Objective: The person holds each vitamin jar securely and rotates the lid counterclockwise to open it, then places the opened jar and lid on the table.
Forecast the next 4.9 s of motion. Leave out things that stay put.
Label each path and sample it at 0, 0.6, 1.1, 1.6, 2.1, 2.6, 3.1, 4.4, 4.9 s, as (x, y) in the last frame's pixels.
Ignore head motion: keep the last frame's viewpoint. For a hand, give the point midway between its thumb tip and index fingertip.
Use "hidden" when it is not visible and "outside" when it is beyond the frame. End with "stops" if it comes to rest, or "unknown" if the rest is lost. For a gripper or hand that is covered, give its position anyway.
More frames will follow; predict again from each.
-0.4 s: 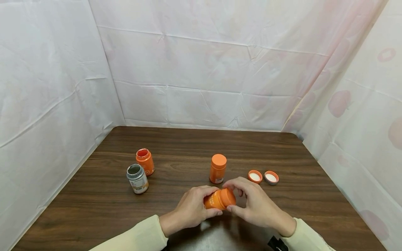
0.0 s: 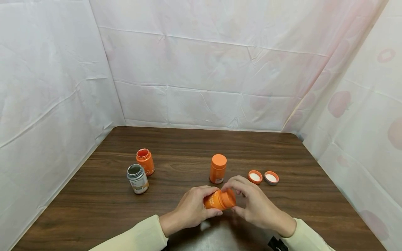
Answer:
orange jar lid with white liner: (229, 199) (228, 196) (228, 196) (228, 197) (229, 199) (230, 198) (232, 197) (238, 194) (239, 192)
right hand: (227, 202) (223, 197) (225, 199) (226, 202) (227, 202) (228, 202) (231, 201) (238, 198) (239, 196)

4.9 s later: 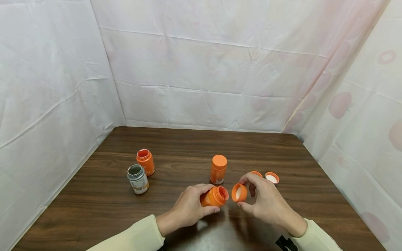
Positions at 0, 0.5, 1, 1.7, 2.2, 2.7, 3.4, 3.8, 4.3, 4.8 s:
orange vitamin jar: (214, 197) (212, 196) (210, 194) (205, 189) (202, 188) (199, 185) (198, 183) stops
orange jar lid with white liner: (239, 193) (242, 191) (244, 192) (253, 190) (261, 190) (267, 190) (275, 190) (277, 191) (278, 194) (279, 195)
left hand: (218, 201) (216, 199) (214, 197) (208, 191) (206, 190) (203, 187) stops
right hand: (239, 197) (241, 196) (246, 197) (255, 195) (263, 194) (269, 194) (276, 193) (278, 195) (280, 197) (282, 199)

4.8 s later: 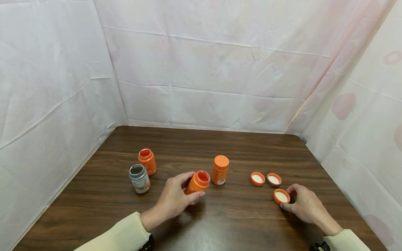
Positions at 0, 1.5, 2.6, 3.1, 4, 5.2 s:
orange vitamin jar: (198, 183) (185, 170) (178, 161) stops
left hand: (201, 186) (186, 171) (178, 160) (176, 157) (175, 157) (194, 159)
right hand: (284, 201) (259, 195) (246, 207) (245, 208) stops

